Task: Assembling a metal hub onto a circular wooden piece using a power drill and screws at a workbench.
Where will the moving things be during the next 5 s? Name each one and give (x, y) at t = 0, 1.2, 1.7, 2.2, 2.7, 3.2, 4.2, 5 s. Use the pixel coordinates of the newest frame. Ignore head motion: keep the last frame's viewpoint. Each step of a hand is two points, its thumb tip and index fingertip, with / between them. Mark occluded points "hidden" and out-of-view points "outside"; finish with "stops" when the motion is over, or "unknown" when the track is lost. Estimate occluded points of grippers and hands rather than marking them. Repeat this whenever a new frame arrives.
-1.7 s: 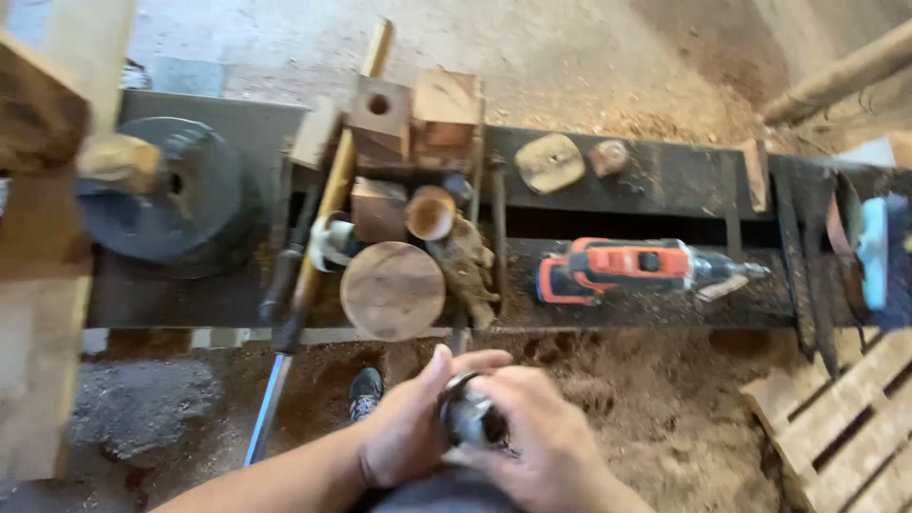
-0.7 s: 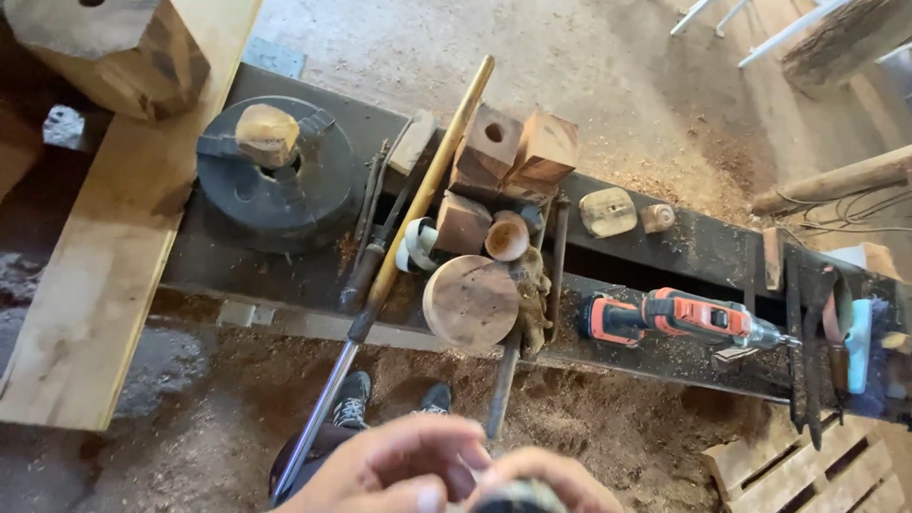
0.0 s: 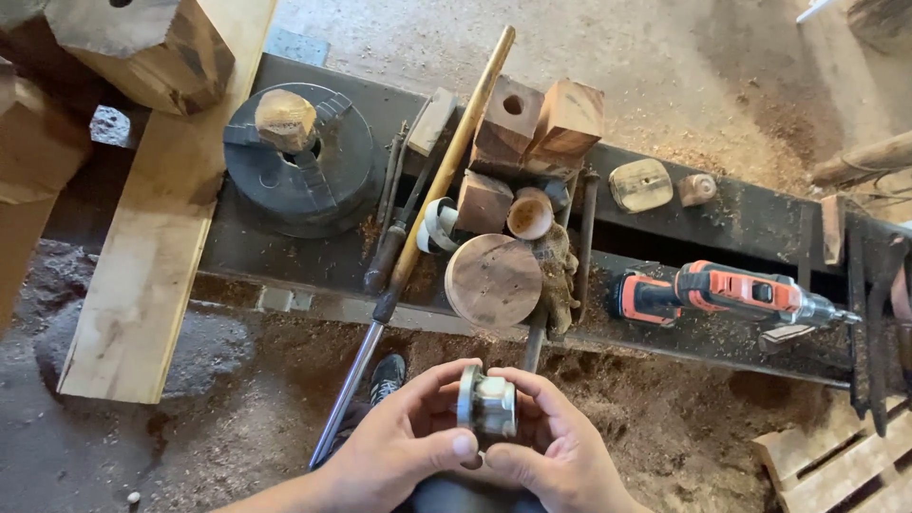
metal hub (faceplate): (487, 403) (480, 423) (496, 392) (518, 384) (524, 361) (507, 309) (513, 274) (501, 267)
left hand: (469, 443)/(484, 367) (456, 366)/(482, 454) (472, 428)/(489, 362) (512, 412)/(519, 355) (526, 380)/(524, 333) (506, 335)/(507, 289) (509, 291)/(513, 255) (502, 286)/(506, 246)
right hand: (489, 453)/(490, 377) (471, 464)/(485, 392) (483, 415)/(503, 361) (517, 412)/(527, 347) (530, 391)/(537, 348) (539, 340)/(547, 300) (531, 317)/(550, 277) (533, 315)/(548, 278)

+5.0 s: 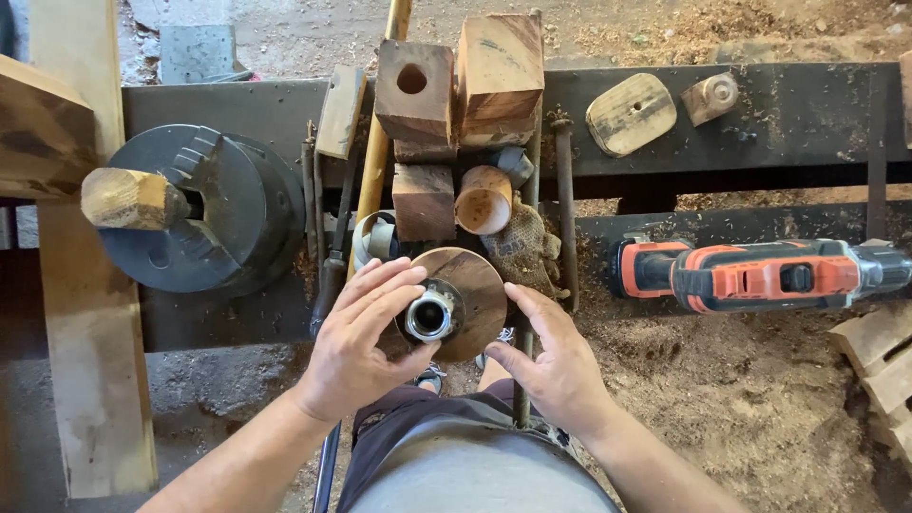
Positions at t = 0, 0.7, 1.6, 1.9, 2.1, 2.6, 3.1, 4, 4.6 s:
metal hub (faceplate): (429, 313) (433, 313) (449, 323) (452, 311) (456, 305) (458, 303) (460, 302) (444, 302) (383, 356)
round wooden disc: (449, 302) (449, 303) (452, 303) (451, 304) (453, 303) (452, 304) (453, 304) (454, 312) (436, 357)
left hand: (438, 333)/(427, 289) (435, 340)/(432, 282) (447, 343)/(451, 298) (449, 332)/(456, 286) (454, 328)/(459, 280) (456, 327)/(460, 277) (457, 329)/(461, 273) (457, 333)/(438, 276) (400, 396)/(383, 321)
right hand: (492, 348)/(510, 287) (494, 347)/(510, 286) (496, 348)/(512, 288) (497, 350)/(513, 290) (496, 348)/(511, 288) (495, 348)/(511, 287) (496, 346)/(511, 288) (490, 358)/(507, 278) (482, 402)/(464, 348)

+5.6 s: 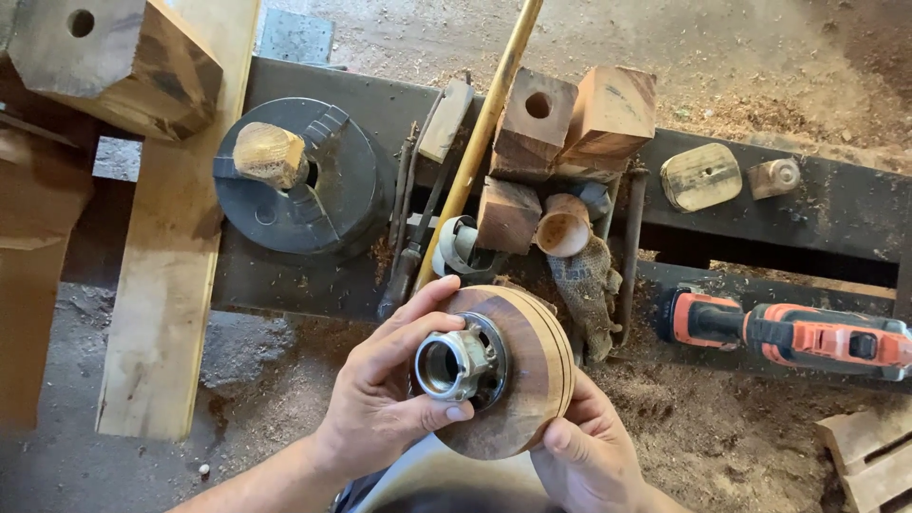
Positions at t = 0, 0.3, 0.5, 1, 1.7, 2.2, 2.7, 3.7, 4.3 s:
metal hub (faceplate): (459, 363) (465, 378) (473, 387) (500, 402) (528, 437) (532, 452) (524, 431) (547, 436) (533, 439)
round wooden disc: (499, 372) (503, 383) (509, 391) (528, 408) (547, 442) (548, 444) (530, 420) (525, 415) (521, 419)
left hand: (468, 415)/(460, 324) (476, 433)/(467, 338) (484, 443)/(475, 347) (510, 459)/(500, 361) (494, 500)/(483, 332) (496, 449)/(515, 362) (490, 432)/(488, 351) (490, 423)/(483, 355) (480, 423)/(486, 360)
right hand: (552, 429)/(530, 373) (563, 444)/(535, 379) (569, 450)/(538, 384) (594, 460)/(553, 395) (632, 492)/(586, 434) (639, 496)/(577, 430) outside/(630, 396) (515, 478)/(562, 375) (513, 496)/(553, 373)

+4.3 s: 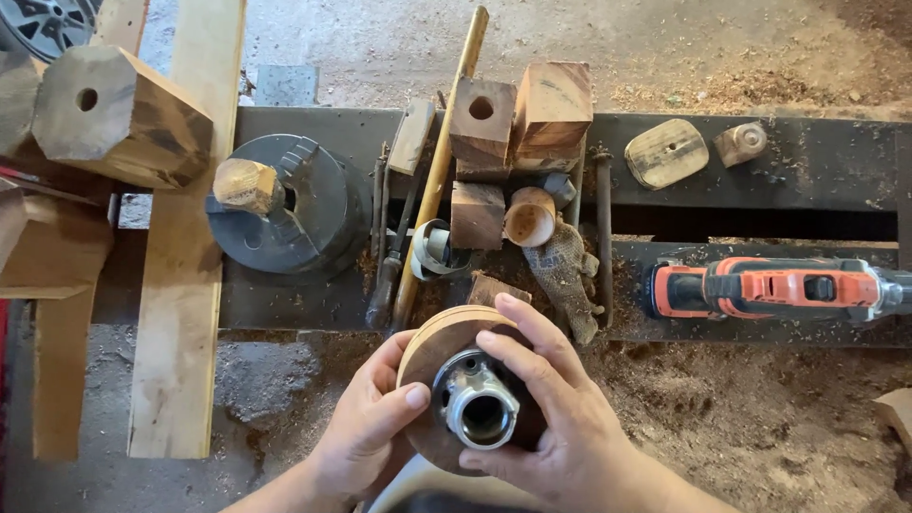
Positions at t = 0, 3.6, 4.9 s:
metal hub (faceplate): (477, 403) (442, 394) (446, 415)
round wooden disc: (469, 388) (444, 366) (478, 403)
left hand: (423, 391)/(444, 341) (385, 383)/(437, 336) (410, 383)/(467, 336)
right hand: (465, 460)/(490, 339) (501, 411)/(505, 323) (538, 502)/(543, 339)

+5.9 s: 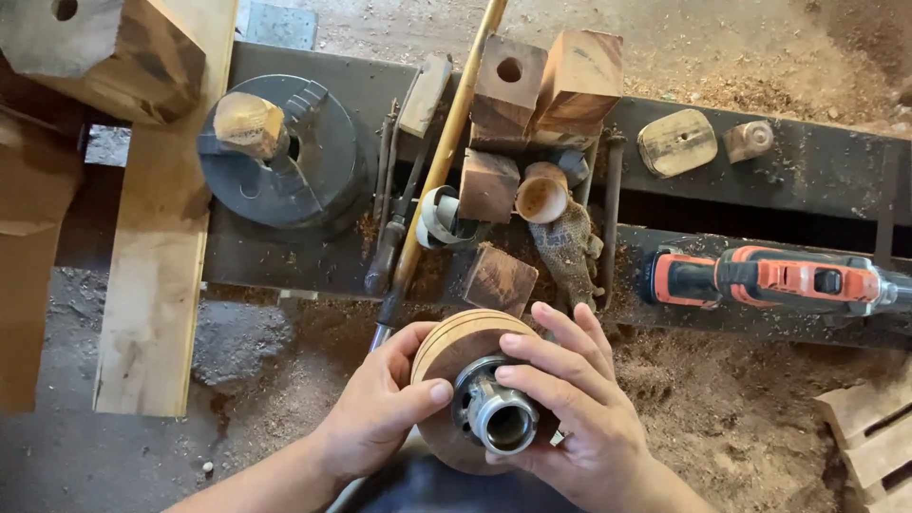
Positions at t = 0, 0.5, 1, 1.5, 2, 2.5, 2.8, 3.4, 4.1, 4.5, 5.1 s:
metal hub (faceplate): (497, 409) (488, 405) (489, 408) (496, 409) (484, 411) (485, 417) (484, 419) (498, 429) (502, 438) (502, 440) (501, 414)
round wooden disc: (480, 388) (476, 390) (471, 386) (462, 383) (465, 387) (470, 395) (475, 400) (489, 398) (486, 402) (485, 404) (493, 402)
left hand: (448, 388)/(463, 333) (442, 380)/(463, 336) (438, 371)/(465, 330) (436, 369)/(461, 328) (437, 375)/(462, 331) (436, 385)/(464, 339) (435, 391)/(463, 343) (454, 401)/(475, 350) (454, 411)/(475, 348) (454, 414)/(475, 349) (452, 393)/(476, 343)
right hand: (493, 447)/(502, 374) (483, 440)/(495, 373) (485, 453)/(498, 372) (491, 455)/(506, 372) (486, 455)/(493, 378) (482, 461)/(492, 382) (496, 470)/(529, 351) (503, 456)/(514, 404) (510, 460)/(522, 420) (510, 462)/(519, 418) (535, 476)/(569, 363)

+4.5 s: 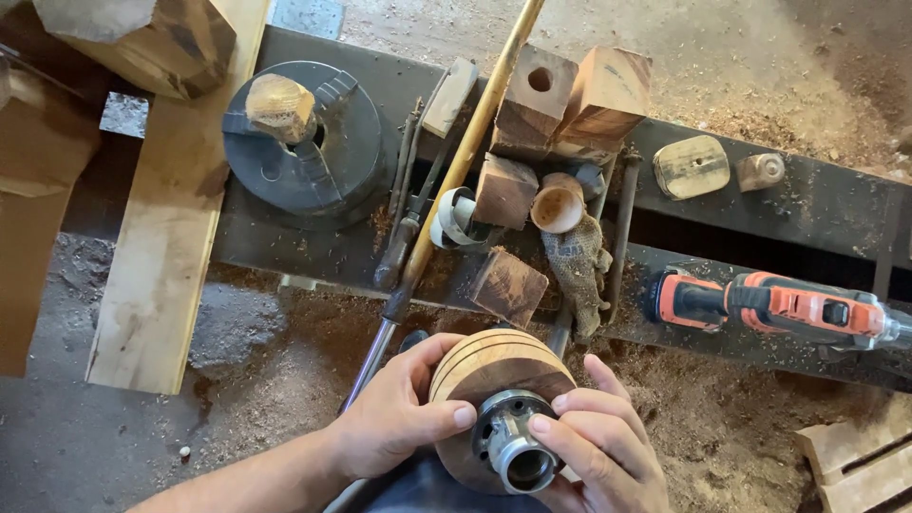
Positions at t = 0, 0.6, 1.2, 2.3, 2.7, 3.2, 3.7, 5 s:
metal hub (faceplate): (519, 443) (513, 418) (591, 467) (824, 437) (853, 393) (903, 366) outside outside
round wooden disc: (502, 406) (508, 405) (588, 452) (822, 434) (849, 390) (896, 363) outside (896, 345)
folded piece of sandpaper: hidden hidden (867, 340) (867, 340) (871, 345) outside stops
left hand: (473, 413)/(490, 351) (470, 392)/(490, 346) (562, 430)/(574, 388) (817, 413)/(796, 380) (849, 368)/(819, 342) (903, 352)/(861, 326) outside/(878, 314) (851, 333)/(832, 304)
right hand: (525, 466)/(537, 423) (548, 482)/(589, 372) (668, 495)/(641, 420) outside outside outside outside outside

